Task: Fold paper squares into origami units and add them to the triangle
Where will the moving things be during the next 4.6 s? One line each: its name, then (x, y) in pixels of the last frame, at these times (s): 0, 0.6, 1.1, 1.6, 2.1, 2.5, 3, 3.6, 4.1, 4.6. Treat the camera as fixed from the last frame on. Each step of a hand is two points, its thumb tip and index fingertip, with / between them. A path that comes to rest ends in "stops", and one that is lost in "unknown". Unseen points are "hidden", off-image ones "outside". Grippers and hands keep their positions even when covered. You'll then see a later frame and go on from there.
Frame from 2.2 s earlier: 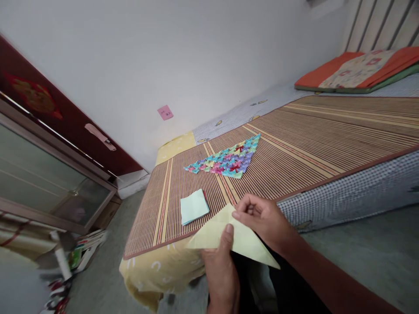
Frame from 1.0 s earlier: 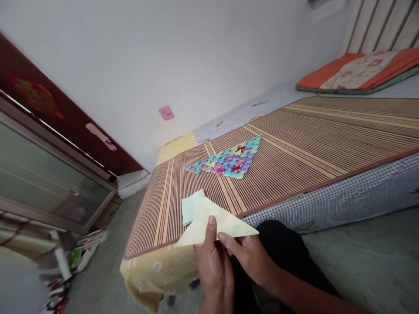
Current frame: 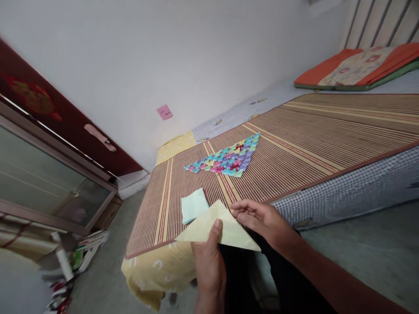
pale yellow folding paper: (219, 228) (235, 237) (248, 247) (253, 251) (241, 229) (244, 233) (236, 236) (231, 236) (228, 235) (231, 238)
left hand: (216, 217)/(206, 205) (236, 230)/(235, 230) (252, 236)/(247, 244) (257, 242)/(255, 244) (238, 220)/(240, 222) (240, 224)/(239, 214) (229, 228)/(228, 222) (226, 227)/(226, 225) (222, 230)/(220, 240) (221, 232)/(220, 244)
right hand: (235, 216)/(231, 213) (234, 220)/(241, 229) (234, 222)/(246, 231) (237, 223)/(247, 228) (252, 206)/(248, 200) (240, 237)/(233, 225) (246, 214)/(261, 232) (261, 209)/(260, 209) (260, 213)/(261, 216) (266, 214)/(273, 222)

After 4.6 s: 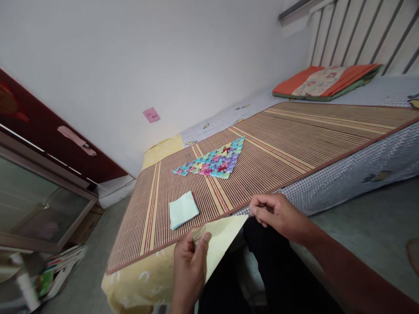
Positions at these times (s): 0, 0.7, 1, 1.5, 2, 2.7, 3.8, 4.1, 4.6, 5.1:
pale yellow folding paper: (217, 239) (219, 240) (221, 242) (221, 244) (223, 246) (220, 253) (224, 248) (226, 245) (224, 246) (236, 259)
left hand: (208, 234)/(207, 246) (211, 234)/(212, 245) (215, 233)/(215, 244) (216, 234)/(218, 240) (216, 235)/(216, 246) (213, 238)/(217, 235) (214, 241)/(213, 250) (217, 237)/(218, 236) (218, 237)/(219, 238) (237, 242)/(242, 247)
right hand: (250, 212)/(256, 219) (243, 219)/(234, 221) (238, 226)/(226, 224) (234, 227)/(223, 225) (235, 232)/(234, 231) (243, 260)/(249, 254) (255, 216)/(264, 217) (242, 238)/(248, 238) (249, 223)/(267, 236) (226, 232)/(237, 239)

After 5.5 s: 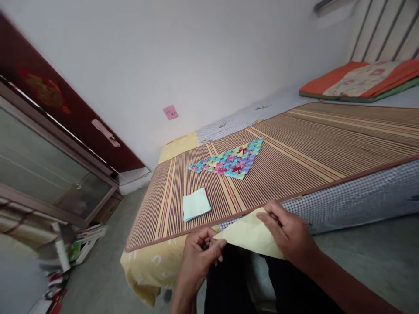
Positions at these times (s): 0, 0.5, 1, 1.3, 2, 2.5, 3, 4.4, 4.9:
pale yellow folding paper: (253, 234) (249, 235) (250, 232) (240, 229) (245, 231) (240, 238) (221, 226) (217, 225) (235, 236)
left hand: (227, 238)/(220, 244) (234, 228)/(240, 253) (201, 227)/(207, 244) (250, 241)/(247, 240) (267, 248)/(268, 253) (243, 237)/(235, 218) (227, 225)/(218, 217) (221, 224)/(210, 213) (234, 235)/(225, 213)
right hand: (261, 211)/(266, 223) (257, 214)/(260, 225) (258, 210)/(263, 222) (249, 208)/(256, 220) (249, 206)/(258, 220) (239, 213)/(252, 223) (248, 215)/(245, 220) (264, 226)/(266, 243) (255, 242)/(242, 242)

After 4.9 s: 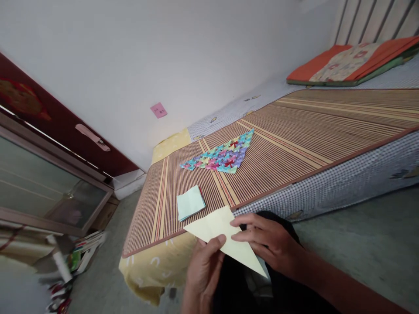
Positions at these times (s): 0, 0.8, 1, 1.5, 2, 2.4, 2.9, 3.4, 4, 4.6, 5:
pale yellow folding paper: (226, 234) (224, 224) (225, 225) (224, 226) (224, 226) (223, 226) (223, 228) (228, 231) (224, 229) stops
left hand: (224, 234)/(217, 211) (230, 231)/(224, 230) (231, 233)/(227, 233) (232, 227)/(225, 222) (233, 227)/(228, 222) (236, 228)/(227, 218) (235, 226)/(230, 221) (239, 227)/(230, 217) (229, 225)/(225, 218) (230, 226)/(229, 228) (232, 225)/(230, 224)
right hand: (246, 238)/(232, 240) (246, 229)/(249, 240) (246, 227)/(252, 238) (244, 227)/(250, 238) (244, 225)/(251, 236) (244, 225)/(250, 236) (244, 226)/(251, 237) (240, 218)/(247, 231) (241, 222)/(247, 226) (242, 227)/(250, 239) (243, 226)/(252, 238)

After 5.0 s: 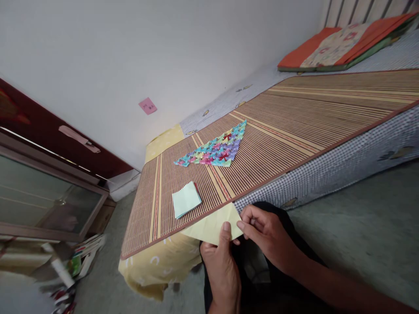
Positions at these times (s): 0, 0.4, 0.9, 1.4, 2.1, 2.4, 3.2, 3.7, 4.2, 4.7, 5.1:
pale yellow folding paper: (217, 224) (222, 227) (223, 227) (231, 219) (220, 223) (229, 223) (223, 211) (232, 245) (235, 238) (227, 218) (232, 219)
left hand: (227, 220)/(226, 219) (230, 222)/(229, 218) (233, 221)/(226, 214) (241, 229)/(238, 228) (229, 220)/(214, 205) (240, 224)/(233, 214) (225, 221)/(223, 226) (226, 219)/(241, 236) (229, 214)/(234, 214) (226, 212)/(229, 210) (231, 215)/(233, 208)
right hand: (238, 221)/(248, 231) (233, 215)/(238, 223) (235, 209)/(245, 225) (243, 198)/(250, 213) (238, 213)/(252, 228) (237, 210)/(246, 217) (242, 211)/(243, 217) (252, 223)/(247, 230) (246, 232)/(232, 222) (240, 230)/(239, 237) (242, 213)/(250, 224)

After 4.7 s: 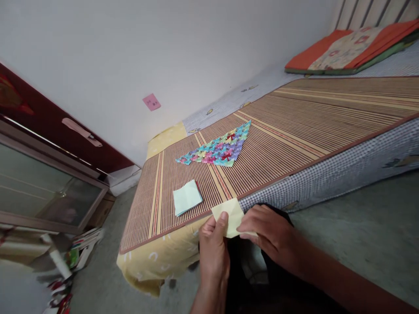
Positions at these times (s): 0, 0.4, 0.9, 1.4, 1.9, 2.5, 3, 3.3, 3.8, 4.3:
pale yellow folding paper: (230, 217) (234, 218) (239, 223) (240, 226) (240, 226) (243, 229) (245, 232) (246, 230) (251, 235) (255, 243)
left hand: (229, 211)/(232, 209) (234, 215)/(235, 208) (240, 220)/(240, 212) (240, 222)/(241, 216) (245, 226)/(246, 222) (247, 223)/(250, 226) (246, 224)/(251, 221) (247, 224)/(252, 224) (250, 227)/(257, 232) (254, 230)/(247, 238)
right hand: (242, 231)/(241, 237) (244, 214)/(253, 225) (244, 214)/(253, 222) (243, 216)/(251, 220) (246, 218)/(254, 223) (244, 218)/(256, 223) (245, 218)/(247, 217) (248, 217)/(256, 224) (252, 220)/(261, 225) (248, 220)/(257, 227)

